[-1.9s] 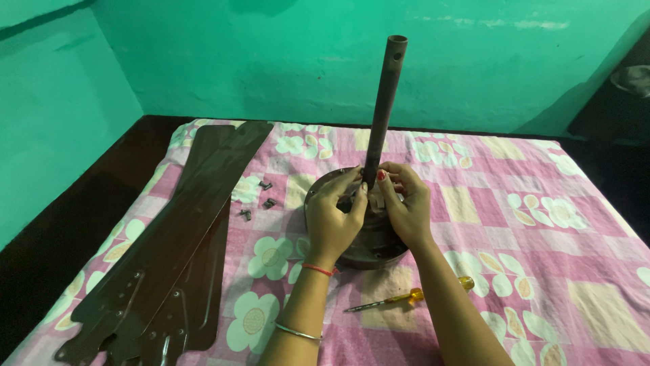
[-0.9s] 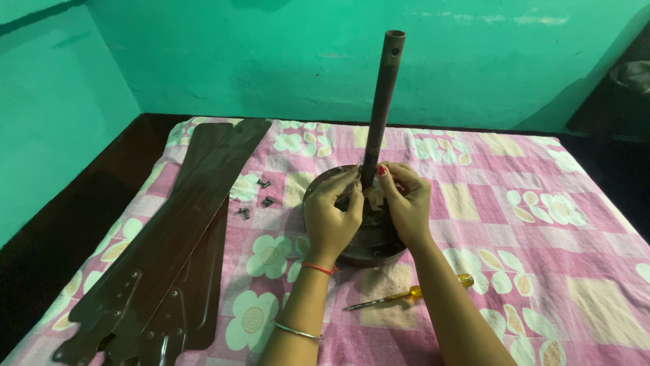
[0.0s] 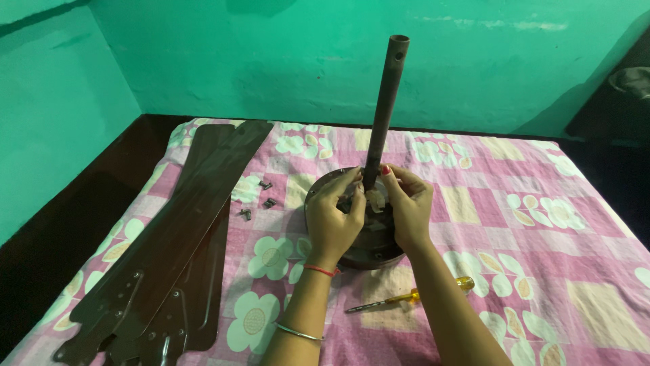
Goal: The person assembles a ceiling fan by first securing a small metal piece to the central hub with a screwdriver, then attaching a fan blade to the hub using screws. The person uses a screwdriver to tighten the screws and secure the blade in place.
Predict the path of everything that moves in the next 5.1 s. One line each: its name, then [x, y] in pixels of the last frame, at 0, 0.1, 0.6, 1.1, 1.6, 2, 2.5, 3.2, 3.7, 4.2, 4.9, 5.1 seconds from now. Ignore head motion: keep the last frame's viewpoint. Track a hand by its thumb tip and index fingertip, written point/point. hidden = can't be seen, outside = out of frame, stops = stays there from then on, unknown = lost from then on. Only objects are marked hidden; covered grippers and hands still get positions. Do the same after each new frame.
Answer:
long brown fan blade: [181, 226] [181, 226] [181, 226] [181, 226] [181, 226] [181, 226] [168, 227] [181, 207] [167, 130] [474, 159] [569, 256] [578, 250]
left hand: [358, 187]/[359, 169] [360, 187]/[360, 169] [360, 186]/[361, 172] [355, 189]/[355, 174] [248, 187]/[246, 177] [237, 210]/[235, 197] [201, 231]/[156, 201] [211, 244]/[141, 207] [221, 222]/[99, 180] [373, 289]/[287, 156] [506, 303]/[549, 212] [502, 296]/[545, 234]
right hand: [386, 171]/[377, 168] [385, 174]/[378, 169] [384, 174]/[377, 170] [392, 175]/[390, 182] [310, 233]/[311, 229] [275, 213]/[269, 210] [229, 228]/[204, 202] [212, 239]/[188, 211] [233, 237]/[179, 205] [409, 255]/[335, 170] [521, 283]/[516, 198] [547, 278]/[536, 191]

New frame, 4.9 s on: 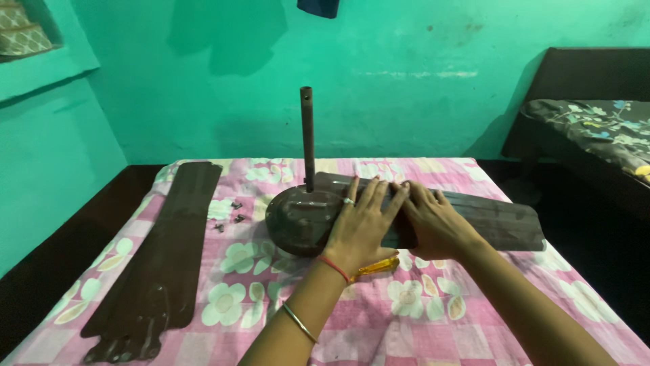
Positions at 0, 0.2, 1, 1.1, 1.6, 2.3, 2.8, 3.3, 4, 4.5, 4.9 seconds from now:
long brown fan blade: [432, 217] [442, 214] [440, 247] [440, 250] [440, 250] [440, 250] [440, 250] [440, 250] [440, 250] [445, 249] [455, 230]
left hand: [396, 255]/[403, 184] [394, 251]/[404, 198] [347, 268]/[337, 233] [322, 226]/[316, 212] [267, 213]/[265, 201] [259, 217]/[258, 210] [262, 218]/[260, 213] [267, 224]/[263, 219] [281, 219]/[255, 204] [335, 236]/[330, 238] [321, 221]/[319, 221]
right hand: [412, 244]/[394, 182] [434, 241]/[415, 179] [416, 269]/[395, 212] [388, 240]/[382, 209] [350, 217]/[348, 221] [341, 219]/[341, 212] [347, 221]/[342, 221] [352, 212]/[348, 217] [349, 233]/[353, 232] [392, 299]/[351, 241] [397, 254]/[366, 198]

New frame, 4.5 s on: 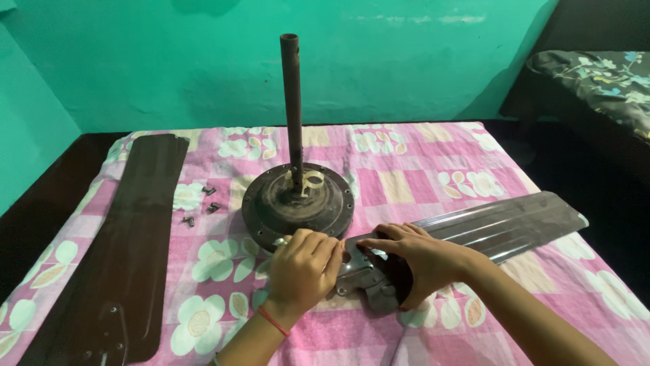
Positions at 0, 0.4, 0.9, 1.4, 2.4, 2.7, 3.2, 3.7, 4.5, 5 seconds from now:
long brown fan blade: [467, 242] [476, 216] stops
yellow-handled screwdriver: [352, 278] [352, 278] [352, 278] [352, 278] [352, 278] [352, 278] [352, 278] [352, 278] [376, 266] [311, 162]
small dark screw: [212, 208] [212, 208] [212, 208] [212, 208] [212, 208] [206, 210] [204, 213] [270, 208] [384, 201] [347, 191]
left hand: [341, 245]/[334, 247] [322, 226]/[319, 226] [315, 222]/[313, 220] [303, 219]/[302, 219] [165, 221]/[154, 202] [170, 220]/[162, 205] [173, 223]/[164, 206] [226, 215]/[222, 213] [368, 273]/[372, 269] [319, 155]/[298, 98]
right hand: [412, 316]/[358, 242] [417, 258]/[375, 187] [398, 244]/[360, 183] [365, 229]/[351, 177] [217, 213]/[200, 212] [212, 209]/[199, 207] [214, 212]/[212, 209] [252, 217]/[246, 206] [392, 206]/[389, 194] [349, 191]/[346, 183]

